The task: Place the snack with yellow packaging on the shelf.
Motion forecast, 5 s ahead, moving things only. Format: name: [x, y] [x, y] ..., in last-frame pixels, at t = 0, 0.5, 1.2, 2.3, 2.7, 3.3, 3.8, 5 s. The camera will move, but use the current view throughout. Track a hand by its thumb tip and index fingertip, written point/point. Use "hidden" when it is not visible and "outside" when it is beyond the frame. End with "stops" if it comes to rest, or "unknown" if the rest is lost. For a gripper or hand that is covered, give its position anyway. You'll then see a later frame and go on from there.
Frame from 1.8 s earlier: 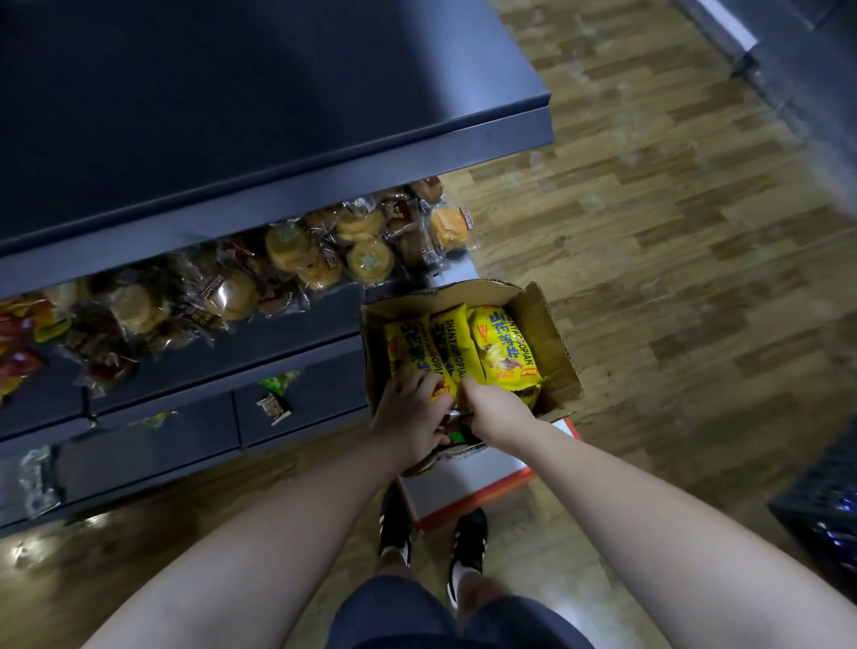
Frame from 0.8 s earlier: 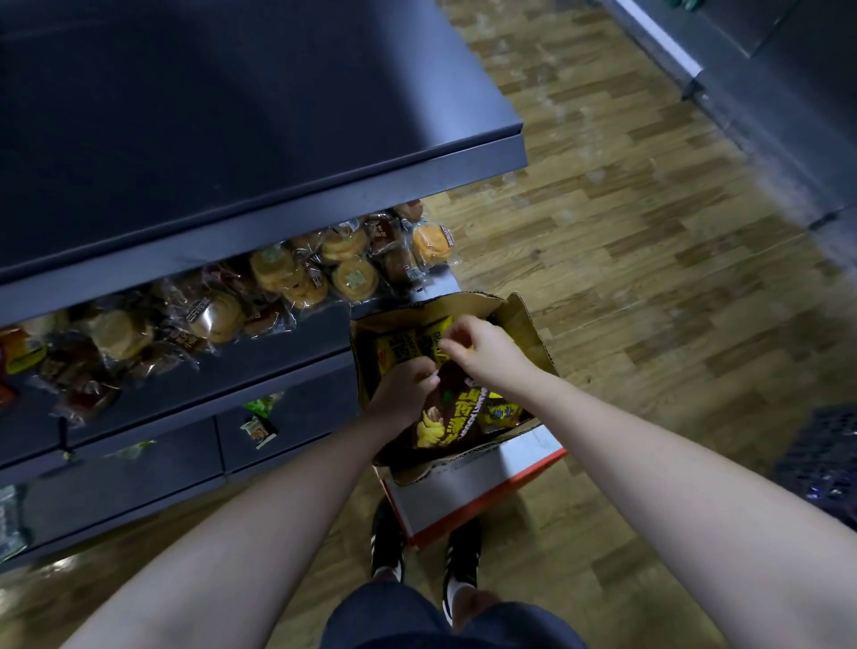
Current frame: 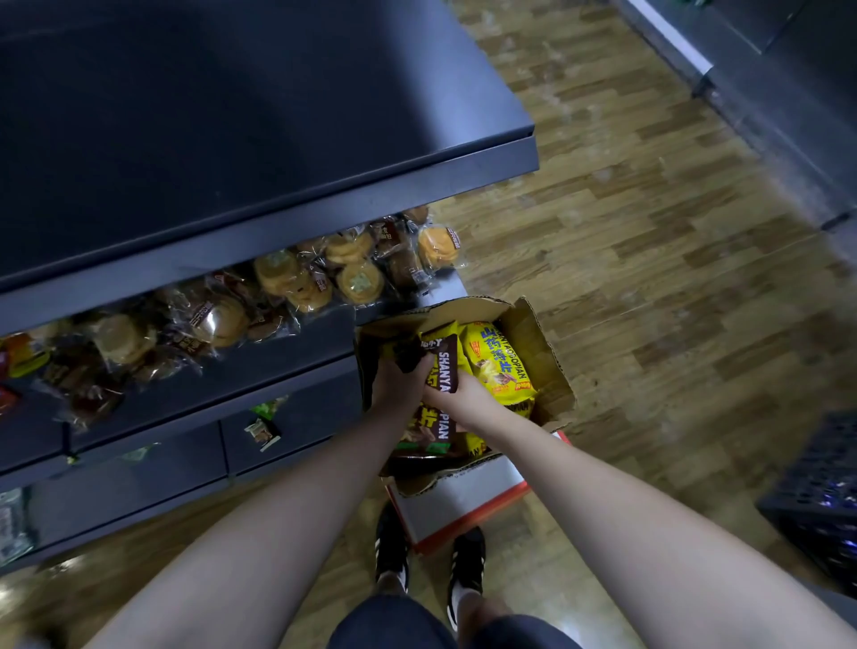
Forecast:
brown snack bag: [430, 397] [429, 358] [426, 360] [429, 363] [425, 340] [320, 225] outside outside
yellow snack bag: [498, 364] [498, 364] [480, 341] [502, 351] [533, 358] [598, 316] hidden outside
left hand: [431, 353]/[410, 357] [441, 365]/[437, 364] [469, 362]/[424, 333] [444, 386]/[425, 338] [438, 377]/[400, 311] [370, 303]/[270, 197] outside outside
right hand: [417, 386]/[425, 390] [445, 357]/[444, 369] [468, 364]/[485, 338] [483, 364]/[494, 314] [490, 349]/[513, 274] [440, 230]/[516, 48] [82, 127]/outside outside

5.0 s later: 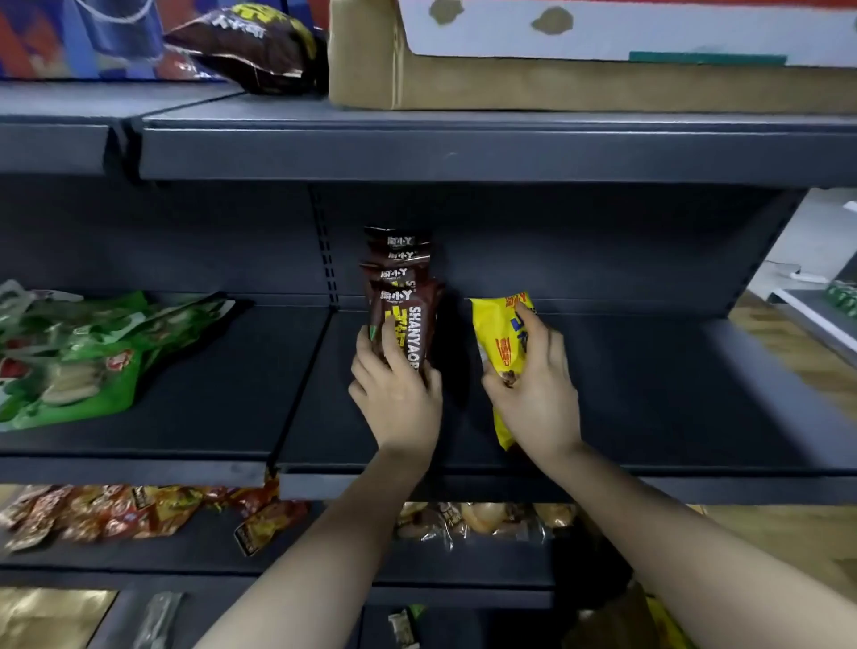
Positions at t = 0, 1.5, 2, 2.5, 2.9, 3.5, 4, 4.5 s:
brown snack bag: [403, 337] [402, 343] [395, 341] [397, 340] [388, 352] stops
yellow snack bag: [503, 355] [462, 329] [449, 327] [469, 325] [508, 295] [497, 286] [466, 277] [463, 274]
left hand: [431, 372]/[389, 330] [429, 368]/[366, 320] [427, 353]/[359, 316] [436, 347]/[370, 310] [484, 357]/[458, 296] [497, 326]/[494, 280] [463, 299]/[444, 266] [471, 293]/[442, 266]
right hand: [486, 366]/[522, 304] [443, 330]/[487, 292] [428, 328]/[471, 294] [450, 325]/[496, 290] [483, 303]/[538, 257] [487, 326]/[512, 275] [465, 295]/[478, 273] [466, 301]/[473, 301]

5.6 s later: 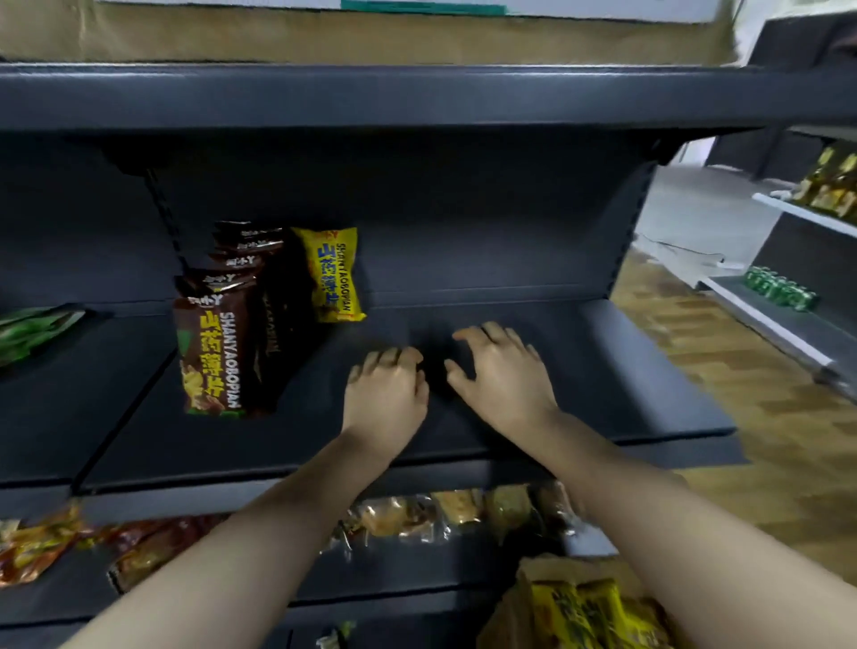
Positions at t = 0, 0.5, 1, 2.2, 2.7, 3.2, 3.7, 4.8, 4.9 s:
yellow snack bag: [560, 618] [560, 618] [560, 618] outside [570, 645] outside [576, 648] [618, 578] [612, 566]
yellow snack bag: [607, 618] [607, 618] [607, 618] [610, 635] [614, 639] [611, 648] outside [729, 588] [727, 574]
left hand: [412, 385]/[413, 372] [601, 523]/[592, 502] [592, 622]/[591, 613] [568, 620]/[533, 577] [580, 638]/[539, 578] [577, 641]/[546, 579] [585, 645]/[560, 580] [627, 613]/[593, 526] [621, 605]/[589, 512]
right hand: [447, 357]/[455, 328] [643, 456]/[630, 426] [649, 617]/[652, 612] [601, 635]/[596, 583] [597, 636]/[596, 599] [599, 638]/[597, 583] [630, 647]/[623, 598] [709, 587]/[719, 506] [703, 571]/[718, 489]

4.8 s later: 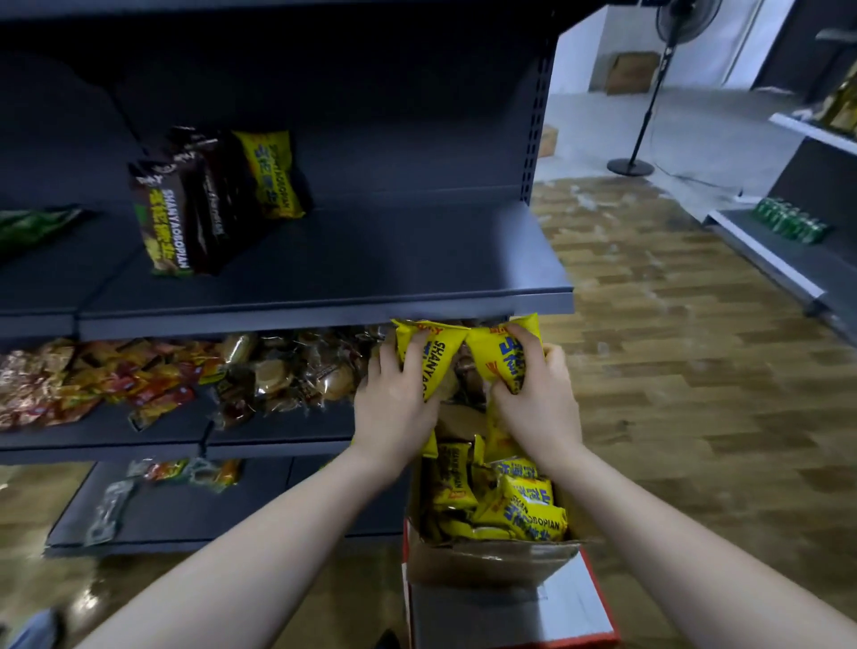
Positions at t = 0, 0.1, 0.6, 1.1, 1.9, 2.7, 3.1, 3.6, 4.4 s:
yellow snack bag: [428, 368] [417, 354] [321, 275] [253, 206] [266, 176] [270, 177] [260, 146] stops
yellow snack bag: [505, 375] [496, 361] [410, 276] [319, 201] [320, 186] [301, 185] [286, 176] [253, 198] [261, 188]
left hand: [438, 394]/[419, 337] [429, 385]/[408, 322] [337, 307]/[308, 237] [269, 222]/[232, 173] [286, 199]/[252, 153] [300, 195]/[254, 153] [282, 198]/[264, 159] [259, 219]/[217, 164] [286, 218]/[233, 157]
right hand: [496, 378]/[508, 322] [485, 362]/[500, 305] [401, 272]/[412, 211] [312, 194]/[325, 141] [317, 180]/[332, 139] [295, 181]/[310, 139] [278, 177]/[293, 136] [242, 181]/[260, 172] [253, 174]/[261, 165]

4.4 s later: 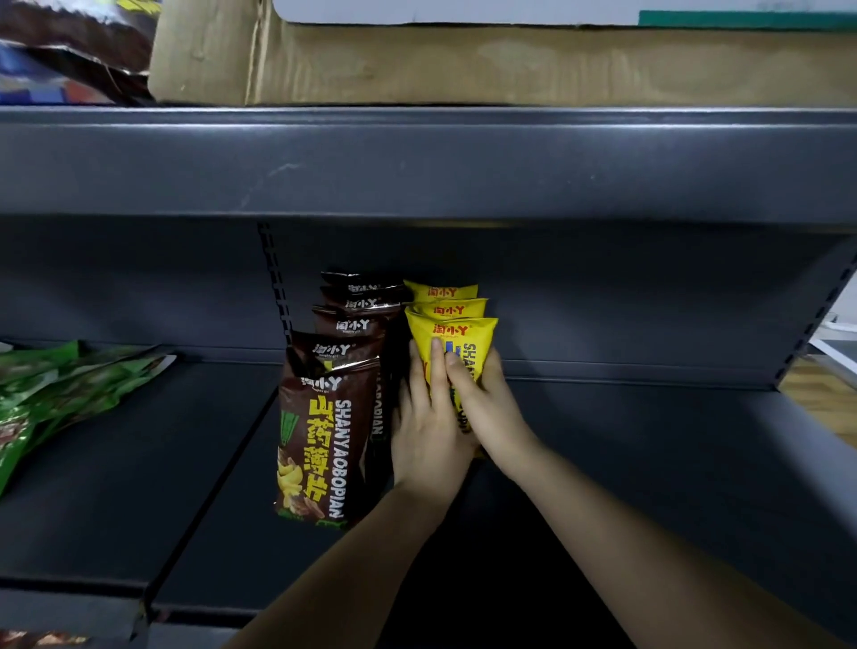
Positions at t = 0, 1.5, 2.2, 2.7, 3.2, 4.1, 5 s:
brown snack bag: [324, 446] [363, 433] [351, 439] [340, 433] [351, 433] [338, 408] [338, 408]
left hand: [473, 413]/[432, 336] [333, 398]/[323, 380] [289, 388]/[330, 392] [281, 366]/[322, 368] [294, 369]/[329, 365] [382, 465]/[370, 455] outside
right hand: [445, 354]/[452, 337] [331, 409]/[353, 373] [307, 440]/[357, 374] [301, 448]/[358, 362] [311, 440]/[348, 373] [439, 480]/[450, 446] outside

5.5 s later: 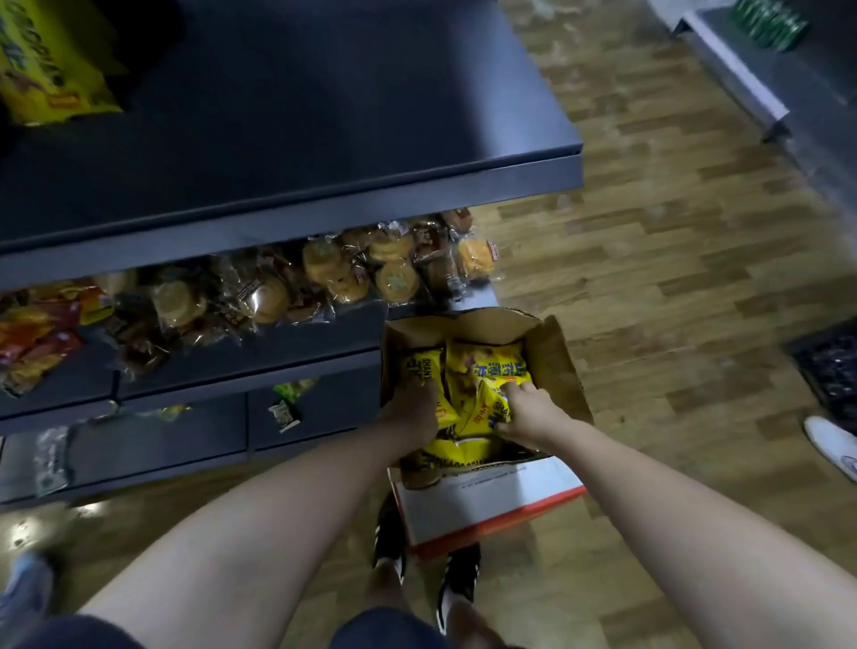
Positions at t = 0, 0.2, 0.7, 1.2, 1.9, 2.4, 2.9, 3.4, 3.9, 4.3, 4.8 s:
yellow snack bag: [427, 385] [427, 385] [420, 390] [423, 386] [433, 393] [445, 399] [442, 383] [439, 358] [342, 302] [183, 186] [40, 68]
yellow snack bag: [493, 408] [488, 409] [488, 391] [495, 383] [494, 376] [493, 372] [493, 371] [499, 349] [460, 340] [247, 119] outside
left hand: [422, 415]/[429, 396] [424, 422]/[433, 400] [435, 418]/[437, 389] [424, 464]/[432, 426] [472, 401]/[453, 397] [468, 394]/[416, 377] [445, 380]/[420, 353] [457, 357]/[425, 320] [361, 367]/[308, 296] [158, 244]/outside outside
right hand: [496, 425]/[509, 394] [485, 433]/[502, 401] [479, 392]/[505, 384] [476, 358]/[511, 365] [484, 374]/[508, 351] [465, 394]/[495, 351] [476, 378]/[491, 348] [491, 369]/[500, 315] [435, 333]/[451, 240] [277, 168]/outside outside

